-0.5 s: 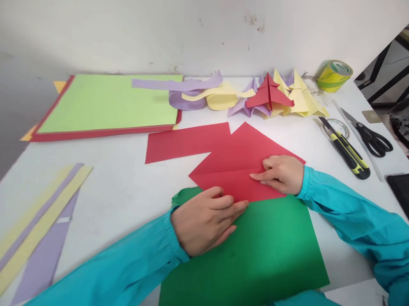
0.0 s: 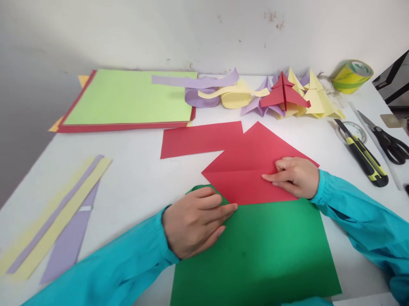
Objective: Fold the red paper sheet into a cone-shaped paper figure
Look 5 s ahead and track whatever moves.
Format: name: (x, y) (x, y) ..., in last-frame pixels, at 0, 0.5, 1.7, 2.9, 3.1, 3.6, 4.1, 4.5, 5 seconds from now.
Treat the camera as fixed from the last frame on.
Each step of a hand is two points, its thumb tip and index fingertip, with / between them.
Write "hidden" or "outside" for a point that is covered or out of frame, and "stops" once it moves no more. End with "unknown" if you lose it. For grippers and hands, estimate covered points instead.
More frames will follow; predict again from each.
left hand: (225, 224)/(232, 220) (222, 224)/(221, 226) (231, 223)/(233, 222) (283, 221)/(281, 211) (291, 221)/(291, 208) (298, 221)/(299, 206) (277, 220)/(280, 208) (245, 223)/(255, 212) (224, 222)/(236, 215)

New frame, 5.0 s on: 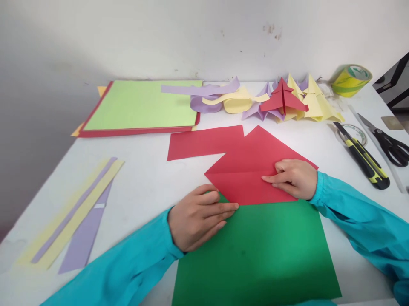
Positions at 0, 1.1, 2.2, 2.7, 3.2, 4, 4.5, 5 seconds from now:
left hand: (224, 221)/(236, 215) (271, 233)/(277, 210) (249, 217)/(255, 215) (246, 206)/(255, 199) (246, 203)/(253, 198) (245, 182)/(247, 178) (242, 187)/(244, 173) (268, 224)/(266, 196)
right hand: (272, 183)/(260, 180) (271, 183)/(260, 179) (272, 184)/(260, 179) (272, 193)/(262, 179) (280, 202)/(272, 194) (274, 180)/(278, 180) stops

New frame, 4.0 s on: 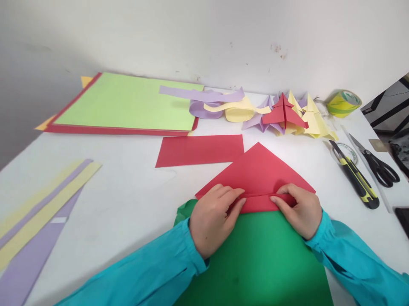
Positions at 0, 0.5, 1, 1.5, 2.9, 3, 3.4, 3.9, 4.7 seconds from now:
left hand: (243, 198)/(245, 193) (240, 203)/(243, 187) (265, 246)/(264, 213) (261, 246)/(263, 214) (264, 249)/(263, 213) (264, 249)/(263, 213) (264, 248)/(264, 213) (266, 250)/(264, 210) (267, 250)/(263, 211)
right hand: (273, 196)/(277, 196) (274, 197)/(274, 197) (274, 195)/(275, 195) (273, 196)/(279, 192) (282, 194)/(282, 190) (282, 195)/(282, 190) (283, 194)/(282, 191) (284, 194)/(284, 187) (290, 195)/(292, 185)

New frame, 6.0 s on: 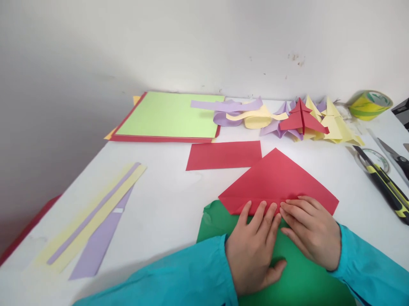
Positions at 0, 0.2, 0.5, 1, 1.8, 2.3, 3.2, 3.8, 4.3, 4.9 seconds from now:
left hand: (287, 260)/(281, 215) (286, 261)/(280, 215) (285, 260)/(280, 215) (286, 256)/(280, 216) (272, 254)/(269, 215) (239, 230)/(253, 219) (257, 218)/(267, 213) (271, 222)/(280, 217) (266, 222)/(280, 218) (265, 220)/(282, 217)
right hand: (282, 226)/(277, 212) (282, 226)/(276, 213) (282, 230)/(278, 212) (281, 231)/(278, 212) (280, 229)/(277, 211) (283, 228)/(279, 210) (283, 227)/(278, 210) (293, 224)/(286, 216) (314, 224)/(307, 223) (331, 223)/(326, 226)

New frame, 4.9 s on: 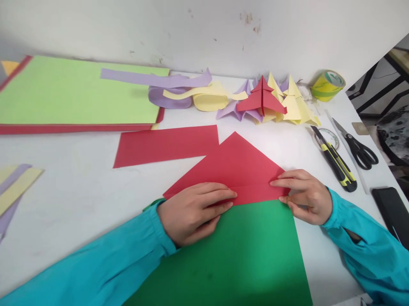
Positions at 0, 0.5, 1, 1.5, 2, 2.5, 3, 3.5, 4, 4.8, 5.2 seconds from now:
left hand: (219, 212)/(238, 207) (219, 213)/(236, 208) (223, 216)/(236, 211) (232, 224)/(245, 206) (235, 225)/(247, 205) (226, 222)/(242, 207) (193, 224)/(212, 212) (161, 230)/(187, 218) (168, 234)/(187, 222) (227, 230)/(235, 210) (227, 224)/(238, 209)
right hand: (287, 203)/(283, 206) (291, 201)/(288, 207) (276, 197)/(262, 195) (256, 194)/(242, 198) (245, 195)/(241, 192) stops

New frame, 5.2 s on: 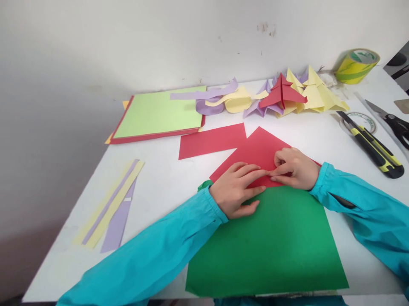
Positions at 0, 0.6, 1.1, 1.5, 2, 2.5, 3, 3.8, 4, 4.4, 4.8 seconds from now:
left hand: (257, 201)/(266, 190) (218, 202)/(234, 194) (205, 202)/(223, 194) (237, 185)/(249, 182) (249, 184)/(261, 183) (251, 186)/(262, 185) (248, 187)/(263, 185) (248, 186)/(264, 185) (249, 185)/(263, 185) (251, 186)/(261, 186) (253, 185)/(261, 185)
right hand: (271, 179)/(270, 178) (271, 179)/(268, 178) (271, 179)/(269, 178) (271, 179)/(268, 178) (265, 193)/(258, 188) (272, 190)/(278, 192) (299, 186)/(304, 190) (316, 185)/(315, 188) (317, 182)/(312, 186) (271, 193)/(262, 188) (284, 190)/(279, 189)

